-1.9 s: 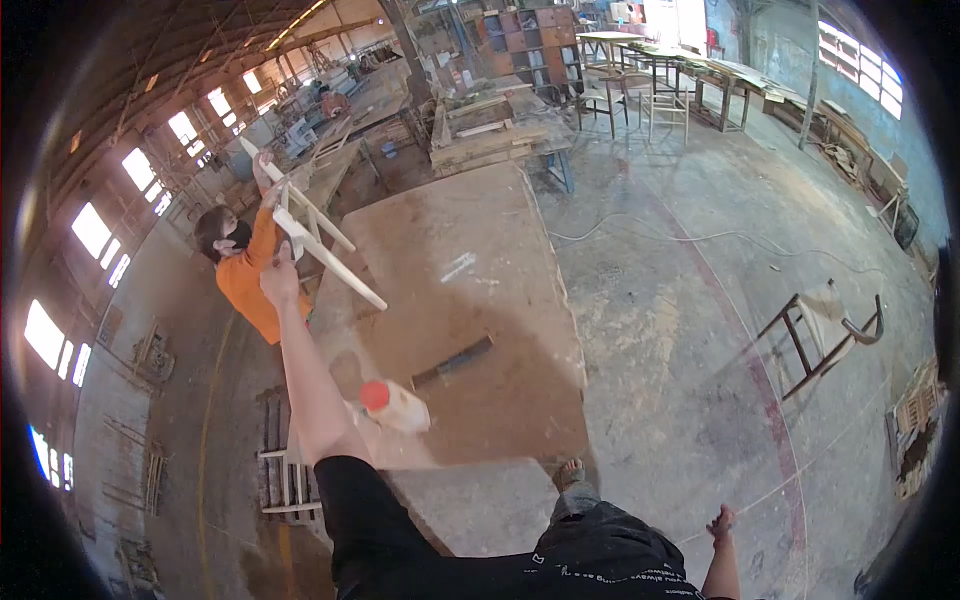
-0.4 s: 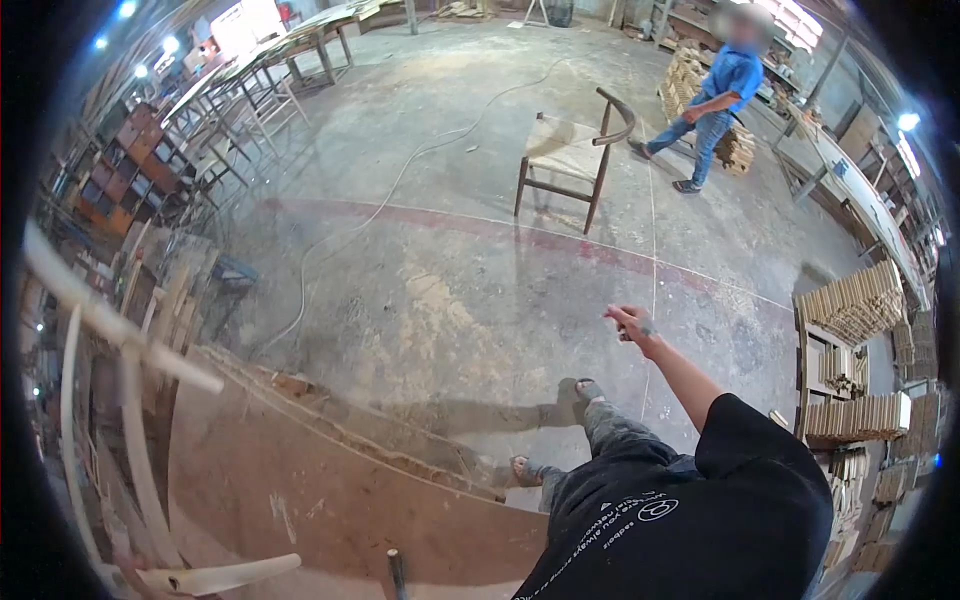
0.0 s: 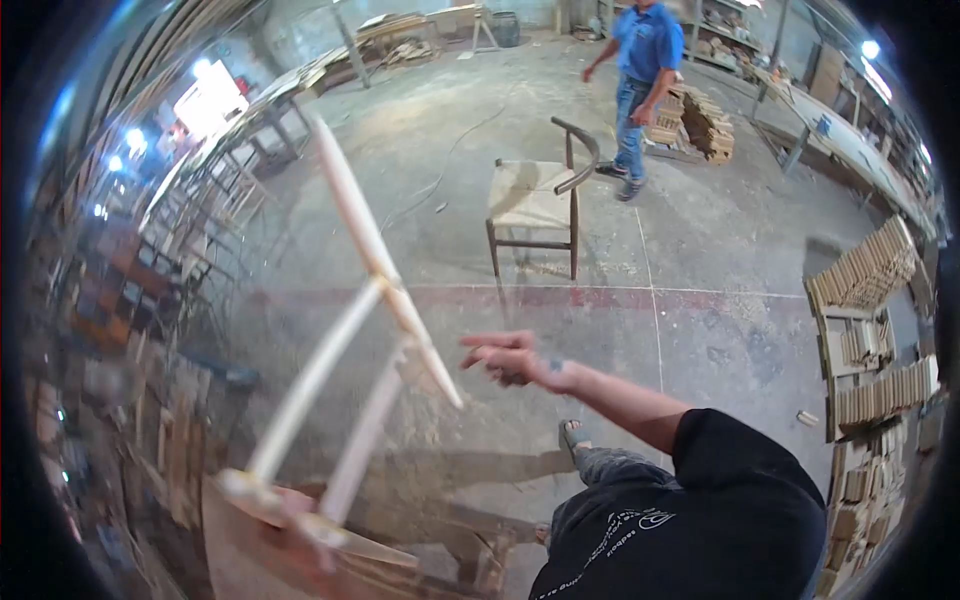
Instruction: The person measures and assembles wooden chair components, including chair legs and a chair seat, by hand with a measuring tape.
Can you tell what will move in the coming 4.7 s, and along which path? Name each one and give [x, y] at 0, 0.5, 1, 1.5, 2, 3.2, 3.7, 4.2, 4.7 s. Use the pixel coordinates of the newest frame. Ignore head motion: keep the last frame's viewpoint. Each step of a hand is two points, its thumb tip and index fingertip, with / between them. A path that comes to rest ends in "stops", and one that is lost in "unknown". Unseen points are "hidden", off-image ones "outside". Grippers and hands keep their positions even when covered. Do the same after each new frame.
pale wooden chair side frame: [338, 402] [432, 250] [411, 148] [438, 114] [486, 125] [539, 157] [534, 155] [531, 168] [533, 171]
left hand: [286, 495]/[274, 488] [383, 316]/[369, 317] [416, 131]/[402, 122] [427, 108]/[422, 113] [476, 121]/[469, 126] [536, 154]/[532, 159] [528, 150]/[527, 157] [505, 160]/[507, 168] [504, 163]/[504, 173]
right hand: [481, 351]/[467, 345] [448, 216]/[445, 237] [420, 138]/[417, 145] [432, 106]/[430, 115] [515, 177]/[516, 179] [533, 160]/[541, 150] stops

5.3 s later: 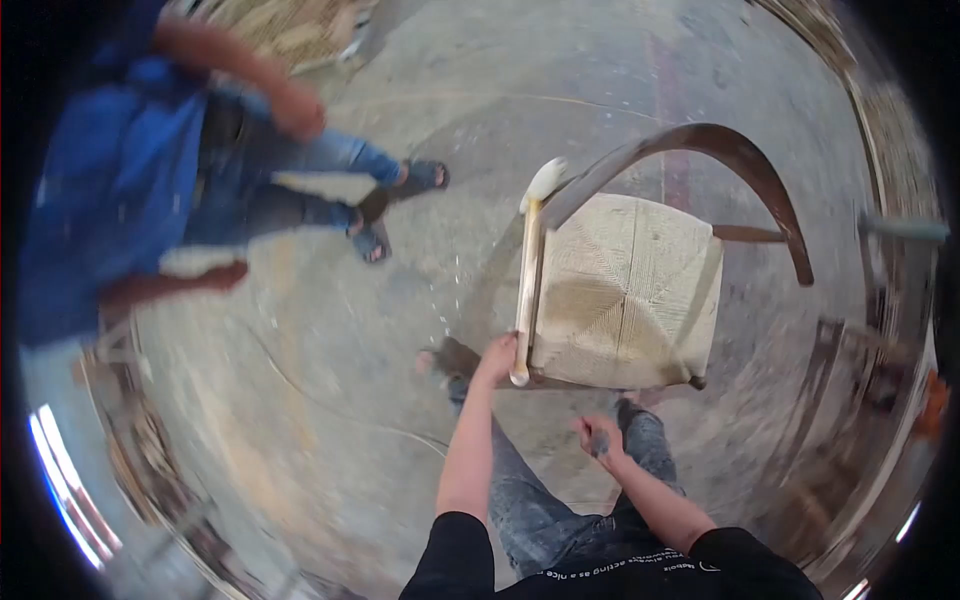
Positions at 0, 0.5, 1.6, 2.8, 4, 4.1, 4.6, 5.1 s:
left hand: [518, 339]/[519, 334] [517, 252]/[525, 238] [528, 219]/[536, 214] [516, 233]/[535, 201] [419, 347]/[411, 325] [409, 370]/[399, 345] [373, 465]/[370, 430] [336, 466]/[325, 423]
right hand: [583, 433]/[579, 426] [494, 352]/[508, 360] [517, 347]/[520, 336] [511, 348]/[516, 354] [468, 425]/[471, 420] [464, 432]/[464, 428] [441, 478]/[440, 476] [367, 485]/[375, 481]

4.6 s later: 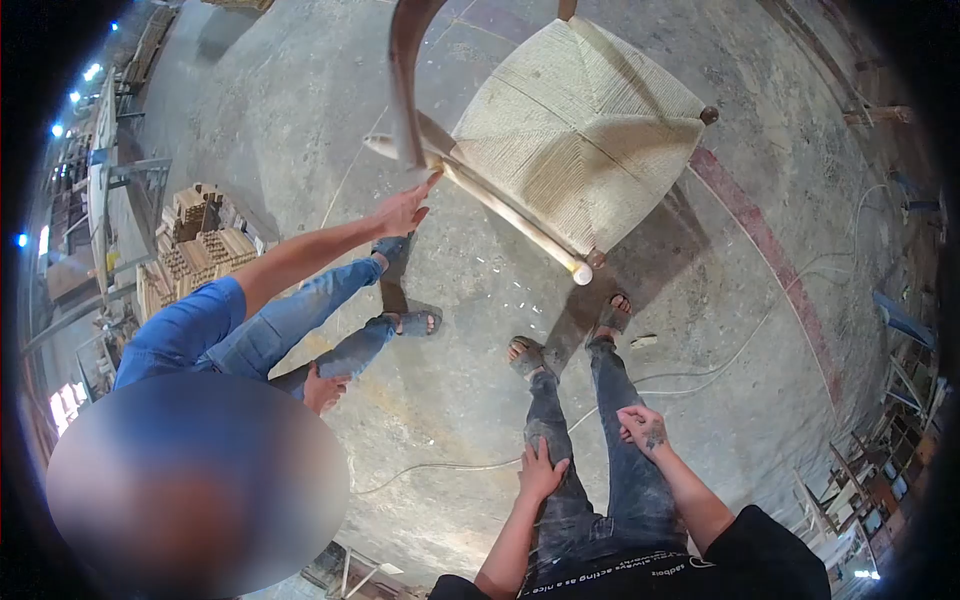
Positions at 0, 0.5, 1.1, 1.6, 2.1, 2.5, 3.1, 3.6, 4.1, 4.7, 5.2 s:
yellow tape measure: hidden [582, 479] hidden hidden hidden hidden hidden [571, 483] [595, 428] [634, 312] [557, 222]
left hand: [567, 460]/[541, 436] [544, 489]/[509, 466] [560, 480]/[520, 465] [550, 493]/[512, 483] [541, 498]/[509, 490] [537, 493]/[501, 484] [535, 484]/[499, 474] [549, 483]/[525, 469] [641, 462]/[631, 442] [600, 407]/[596, 402] [625, 286]/[638, 284]
right hand: [621, 416]/[620, 415] [574, 480]/[577, 470] [599, 482]/[603, 469] [596, 488]/[597, 483] [585, 486]/[587, 482] [452, 264]/[475, 216] [420, 226]/[445, 186] [562, 465]/[559, 472] [635, 449]/[612, 452] [659, 194]/[679, 216] [479, 176]/[497, 182]

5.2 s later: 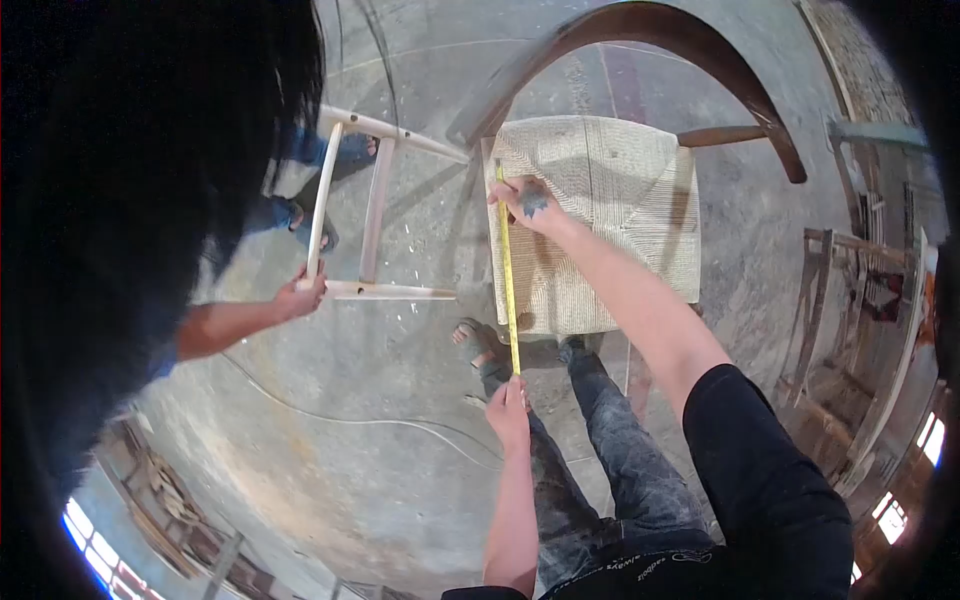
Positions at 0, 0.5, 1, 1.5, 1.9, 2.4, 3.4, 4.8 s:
yellow tape measure: [510, 285] [504, 282] [506, 290] [503, 286] [503, 283] [504, 278] [505, 272] [361, 243]
left hand: [514, 379]/[525, 385] [510, 363]/[518, 364] [512, 381]/[518, 382] [510, 379]/[518, 381] [510, 378]/[518, 381] [510, 377]/[517, 379] [512, 379]/[518, 379] [357, 360]/[362, 360]
right hand: [489, 188]/[496, 204] [486, 177]/[498, 194] [484, 180]/[504, 196] [487, 194]/[507, 203] [488, 197]/[501, 202] [488, 194]/[501, 199] [505, 332]/[512, 326] [527, 294]/[572, 227]

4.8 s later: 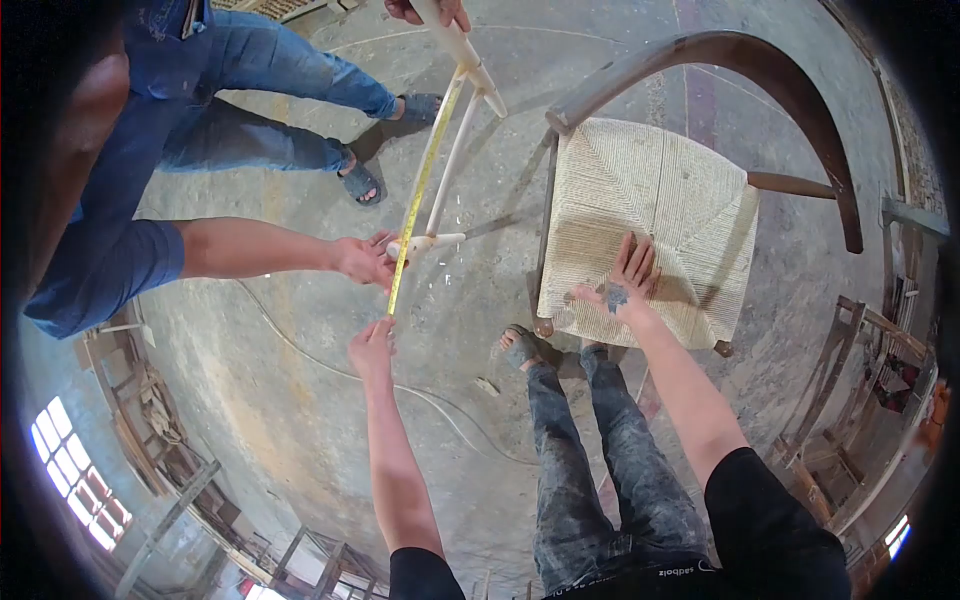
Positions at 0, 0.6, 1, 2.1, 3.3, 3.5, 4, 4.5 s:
yellow tape measure: [417, 202] [418, 193] [420, 190] [417, 185] [472, 302] [451, 281] [388, 200] [389, 214]
left hand: [386, 321]/[390, 322] [385, 300]/[390, 303] [384, 295]/[387, 298] [377, 293]/[381, 296] [480, 405]/[487, 406] [464, 391]/[472, 391] [414, 292]/[422, 296] [428, 323]/[431, 319]

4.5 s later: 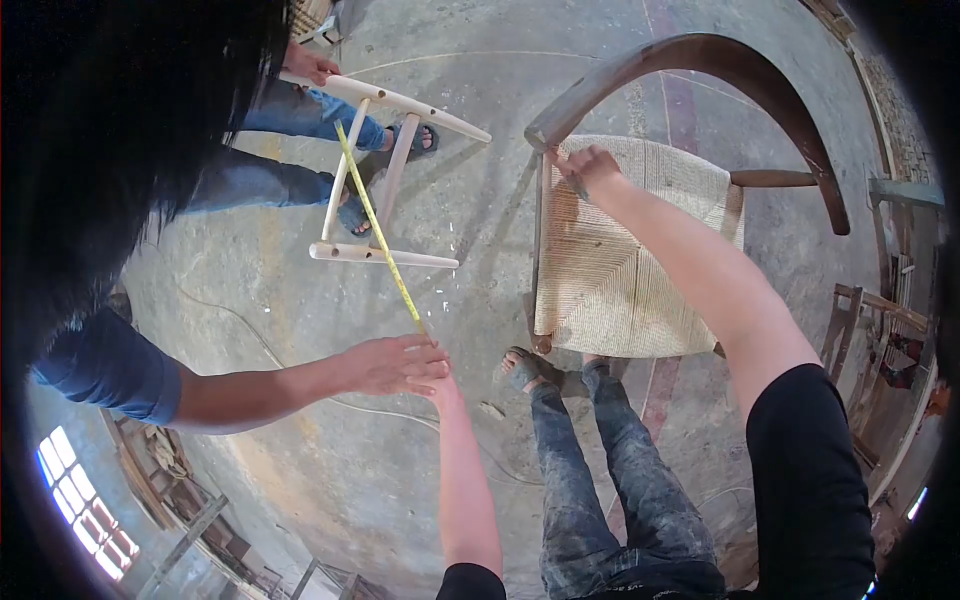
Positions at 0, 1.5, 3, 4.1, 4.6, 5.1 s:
yellow tape measure: [382, 243] [349, 199] [349, 199] [349, 199] hidden hidden
left hand: [427, 347]/[430, 344] [473, 340]/[483, 339] [573, 344]/[569, 340] [569, 341]/[565, 336] [600, 357]/[604, 352] [737, 593]/[735, 590]
right hand: [576, 173]/[548, 145] [657, 277]/[672, 244] [531, 280]/[544, 273] [529, 277]/[543, 269] [551, 289]/[559, 284] [698, 533]/[697, 528]

